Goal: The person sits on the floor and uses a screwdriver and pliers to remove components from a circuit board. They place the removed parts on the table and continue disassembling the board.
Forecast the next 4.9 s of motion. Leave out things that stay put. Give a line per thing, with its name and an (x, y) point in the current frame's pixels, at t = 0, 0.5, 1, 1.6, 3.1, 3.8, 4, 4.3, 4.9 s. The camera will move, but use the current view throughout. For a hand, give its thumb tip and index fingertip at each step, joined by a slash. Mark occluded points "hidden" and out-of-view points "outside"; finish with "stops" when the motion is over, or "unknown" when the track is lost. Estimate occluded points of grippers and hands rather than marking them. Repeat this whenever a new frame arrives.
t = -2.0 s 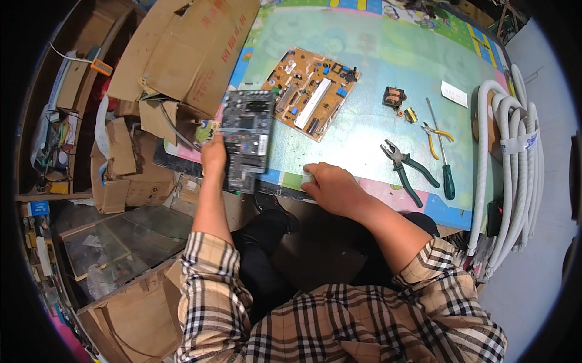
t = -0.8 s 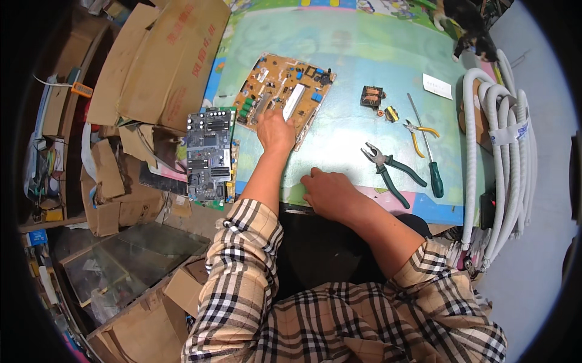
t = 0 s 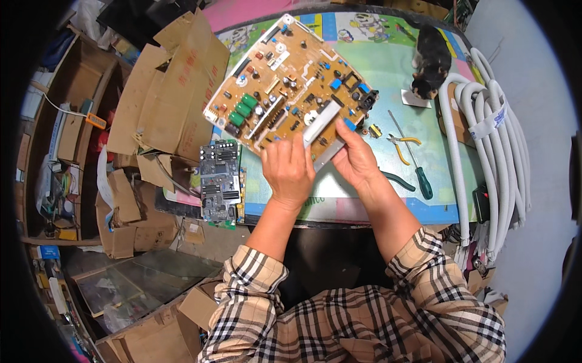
orange-brown circuit board: (291, 93) (294, 92) (284, 101) (280, 102) (283, 126) (277, 131) (275, 133) (275, 130) (235, 147)
left hand: (308, 147)/(300, 134) (330, 153)/(324, 140) (245, 138)/(239, 126) (252, 141)/(246, 125) (239, 141)/(241, 140) (236, 142)/(242, 140) (235, 143)/(241, 140) (235, 144)/(239, 140) (250, 146)/(255, 142)
right hand: (341, 119)/(329, 113) (357, 115)/(342, 111) (358, 112)/(345, 109) (355, 112)/(343, 108) (343, 109)/(329, 114) (333, 117)/(326, 118) (332, 117)/(324, 119) (330, 119)/(324, 117) (341, 122)/(336, 121)

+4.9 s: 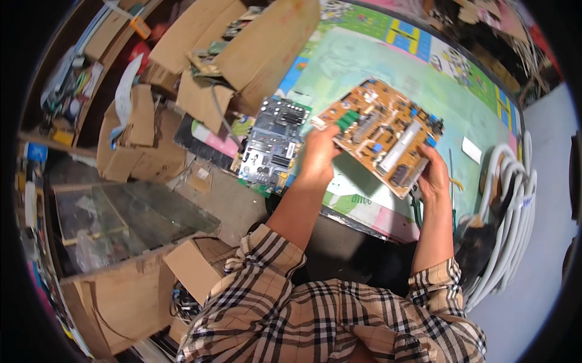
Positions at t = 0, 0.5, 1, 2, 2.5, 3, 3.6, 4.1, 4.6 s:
dark grey and green circuit boards: (275, 143) (275, 143) (275, 143) (275, 143) (275, 143) (267, 143) (263, 142) (267, 141) (340, 62)
orange-brown circuit board: (382, 134) (367, 140) (329, 94) (346, 66) (310, 61) stops
left hand: (334, 123)/(336, 122) (301, 102)/(302, 95) (227, 86)/(218, 81) (202, 90)/(209, 83) (182, 101)/(189, 94) (182, 101)/(189, 96) (185, 99)/(193, 94) (185, 104)/(195, 95) (197, 99)/(206, 91)
right hand: (423, 143)/(416, 139) (412, 155)/(412, 140) (380, 107)/(379, 94) (378, 49)/(390, 58) (301, 155)/(305, 161) (290, 154)/(297, 160) (277, 144)/(280, 147) (282, 148)/(283, 148) (360, 61)/(358, 67)

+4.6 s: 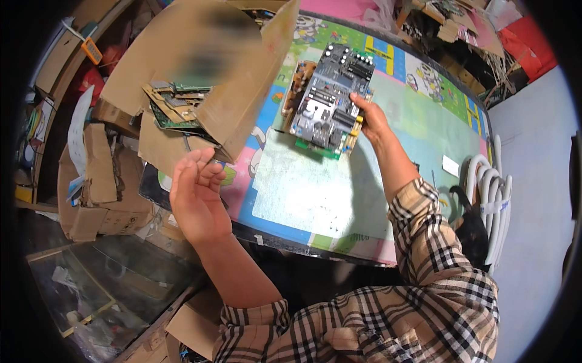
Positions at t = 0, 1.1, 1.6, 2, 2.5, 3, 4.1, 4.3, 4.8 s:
dark grey and green circuit boards: (333, 98) (317, 80) stops
long yellow circuit board: (223, 19) (223, 19) (230, 20) (219, 11) outside (350, 156) (323, 192) stops
left hand: (186, 165)/(194, 151) (201, 156)/(200, 145) (230, 132)/(209, 119) (224, 134)/(198, 123) (233, 142)/(198, 125) (298, 160)/(305, 155) (300, 223)/(302, 217) (297, 257)/(295, 252) (257, 288)/(252, 283)
right hand: (350, 95)/(345, 99) (307, 8)/(313, 3) (273, 4)/(275, 3) outside unknown

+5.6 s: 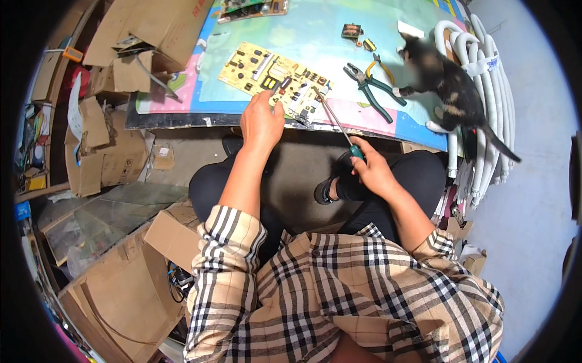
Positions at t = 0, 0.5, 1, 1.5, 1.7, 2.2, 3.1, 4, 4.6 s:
green-handled screwdriver: (348, 141) (348, 159) (349, 163) (349, 159) (346, 160) (343, 155) (352, 152) (350, 150) (357, 150)
left hand: (278, 105)/(268, 94) (307, 110)/(288, 75) (308, 112)/(291, 79) (307, 109)/(288, 79) (307, 111)/(288, 81) (306, 110)/(288, 81) (308, 109)/(289, 81) (310, 101)/(289, 82) (303, 96)/(301, 78)
right hand: (354, 159)/(352, 139) (356, 179)/(353, 161) (356, 183)/(353, 164) (356, 181)/(351, 163) (353, 178)/(352, 156) (348, 178)/(347, 156) (352, 163)/(348, 160) (350, 161)/(349, 154) (361, 165)/(357, 152)

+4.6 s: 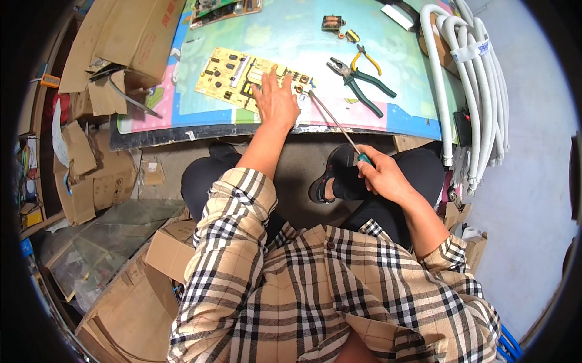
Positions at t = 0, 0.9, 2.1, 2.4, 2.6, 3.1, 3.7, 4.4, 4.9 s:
green-handled screwdriver: (355, 148) (350, 141) (349, 143) (377, 136) (372, 137) (352, 142) (351, 136) (343, 140) (331, 148)
small copper coil: (299, 90) hidden hidden hidden (325, 49) (331, 51) stops
left hand: (294, 94)/(289, 76) (296, 95)/(294, 88) (287, 86)/(283, 84) (303, 66)/(297, 68) (317, 50)/(310, 47) (292, 102)/(264, 78) (291, 101)/(284, 81) (290, 100)/(271, 81) (290, 102)/(271, 83)
right hand: (360, 164)/(356, 149) (358, 155)/(350, 145) (356, 156)/(349, 134) (376, 153)/(375, 133) (373, 154)/(371, 134) (362, 157)/(355, 134) (361, 151)/(352, 132) (350, 153)/(343, 138) (339, 163)/(336, 145)

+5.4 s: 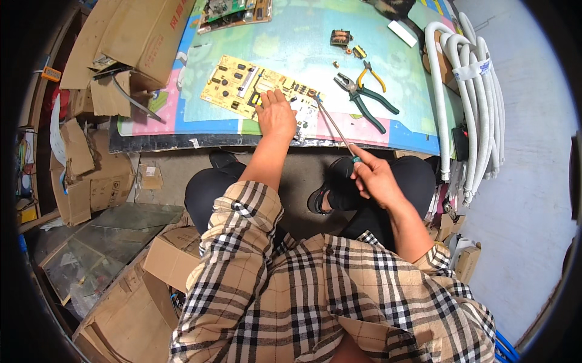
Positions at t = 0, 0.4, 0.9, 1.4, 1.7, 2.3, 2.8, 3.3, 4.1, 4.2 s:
green-handled screwdriver: (350, 151) (346, 150) (347, 146) (348, 151) (336, 149) (334, 153) (342, 153) (331, 156) (326, 148) (328, 156)
small copper ring coil: (312, 93) (312, 93) (312, 93) (312, 93) (303, 89) (301, 88) hidden hidden hidden hidden
left hand: (294, 110)/(277, 93) (289, 111)/(274, 94) (287, 111)/(273, 94) (291, 111)/(275, 94) (291, 112)/(275, 95) (291, 110)/(276, 94) (299, 92)/(297, 85) (300, 93)/(295, 91) stops
right hand: (357, 165)/(351, 148) (352, 167)/(349, 145) (355, 157)/(346, 142) (354, 161)/(347, 148) (341, 163)/(339, 142) (337, 164)/(335, 142) (344, 165)/(340, 143) (332, 167)/(332, 145) (326, 164)/(330, 140) (329, 171)/(331, 147)

